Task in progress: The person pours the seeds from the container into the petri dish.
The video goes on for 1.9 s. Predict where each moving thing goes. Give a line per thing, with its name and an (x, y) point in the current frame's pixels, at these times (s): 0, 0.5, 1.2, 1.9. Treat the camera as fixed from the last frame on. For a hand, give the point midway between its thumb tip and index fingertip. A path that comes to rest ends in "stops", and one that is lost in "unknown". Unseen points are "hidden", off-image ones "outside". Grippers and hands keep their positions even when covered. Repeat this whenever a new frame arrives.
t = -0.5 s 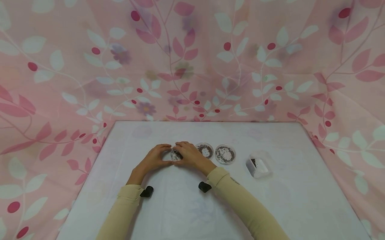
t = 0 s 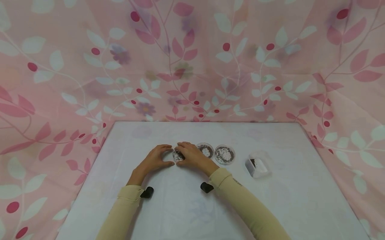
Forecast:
left hand: (171, 157) (175, 155) (168, 162) (166, 166)
right hand: (174, 157) (178, 154) (252, 159) (269, 166)

